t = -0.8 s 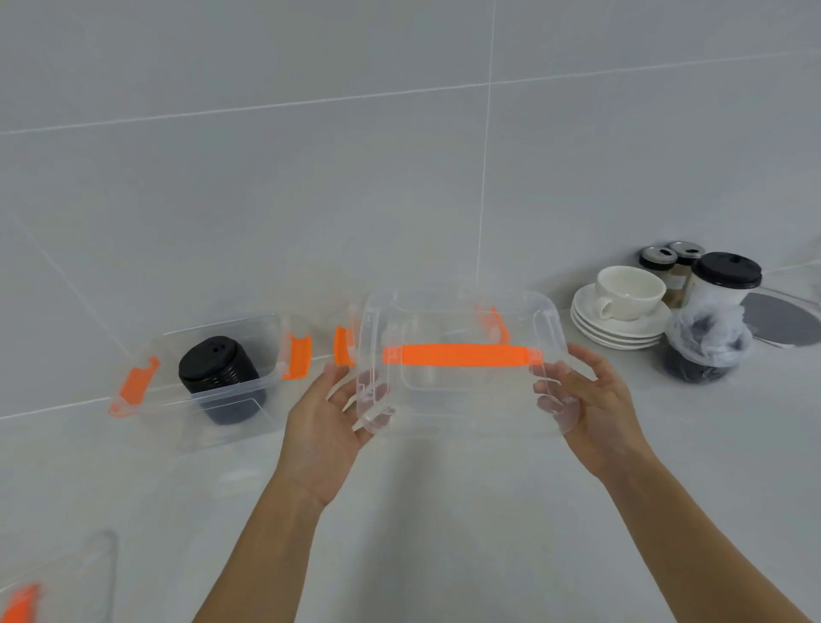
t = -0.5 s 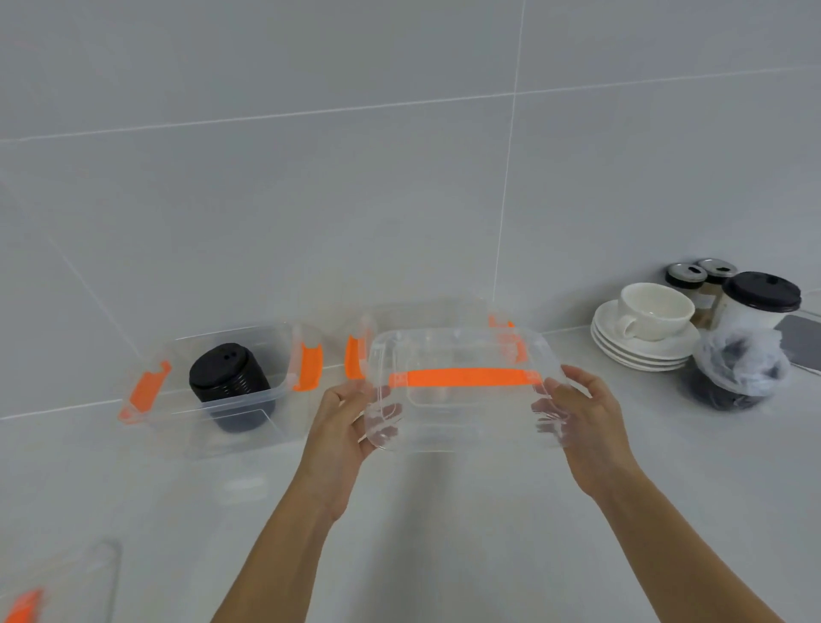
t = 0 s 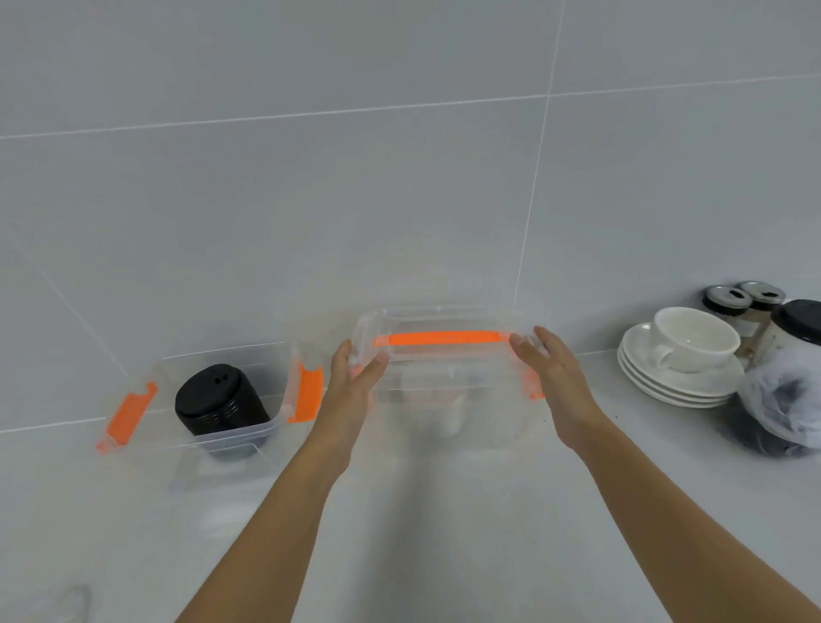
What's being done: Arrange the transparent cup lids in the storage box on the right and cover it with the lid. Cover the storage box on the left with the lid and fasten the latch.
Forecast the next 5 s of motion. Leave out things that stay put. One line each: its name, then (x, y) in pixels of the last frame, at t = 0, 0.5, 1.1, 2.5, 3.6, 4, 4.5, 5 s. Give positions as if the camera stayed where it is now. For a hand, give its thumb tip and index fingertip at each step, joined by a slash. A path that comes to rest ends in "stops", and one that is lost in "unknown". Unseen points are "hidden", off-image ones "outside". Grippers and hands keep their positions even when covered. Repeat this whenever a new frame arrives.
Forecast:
clear box lid with orange handle: (445, 343) (441, 353) (447, 366) (449, 370) (431, 374) stops
left hand: (382, 346)/(354, 328) (391, 365)/(356, 340) (394, 380)/(375, 366) (371, 373)/(368, 388) (79, 438)/(35, 373) outside outside outside
right hand: (516, 330)/(531, 315) (500, 347)/(522, 323) (502, 370)/(511, 355) (529, 367)/(537, 386) (308, 421)/(344, 303) (14, 577)/(57, 419) outside outside/(112, 620)

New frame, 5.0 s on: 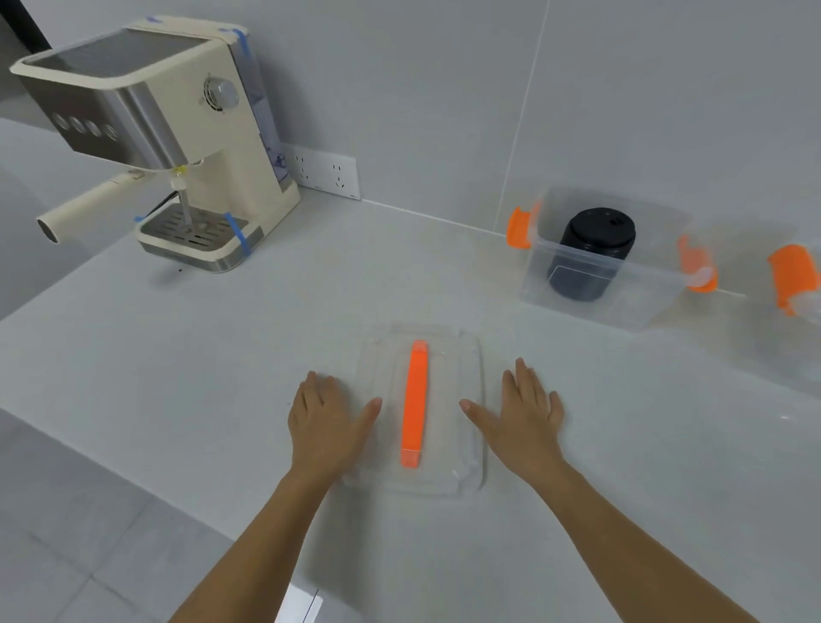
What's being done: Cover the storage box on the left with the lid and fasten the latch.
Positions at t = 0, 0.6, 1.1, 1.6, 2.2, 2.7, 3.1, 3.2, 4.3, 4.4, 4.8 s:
clear box lid with orange handle: (416, 406) (427, 394) (465, 353) (548, 312) (624, 243) (639, 214) (634, 214) (629, 217) (610, 230) (610, 230) (617, 226)
left hand: (374, 393)/(324, 370) (392, 404)/(358, 376) (402, 316)/(410, 289) (454, 252)/(467, 236) (535, 247)/(525, 232) (572, 203)/(544, 179) (570, 205)/(543, 185) (568, 206)/(541, 185) (541, 210)/(522, 230) (538, 215)/(526, 226) (542, 211)/(531, 219)
right hand: (465, 396)/(506, 366) (449, 401)/(496, 360) (581, 290)/(592, 269) (662, 281)/(662, 261) (723, 267)/(718, 256) (706, 249)/(714, 246) (697, 245)/(705, 242) (694, 248)/(699, 246) (681, 250)/(689, 276) (679, 251)/(680, 268) (697, 247)/(699, 249)

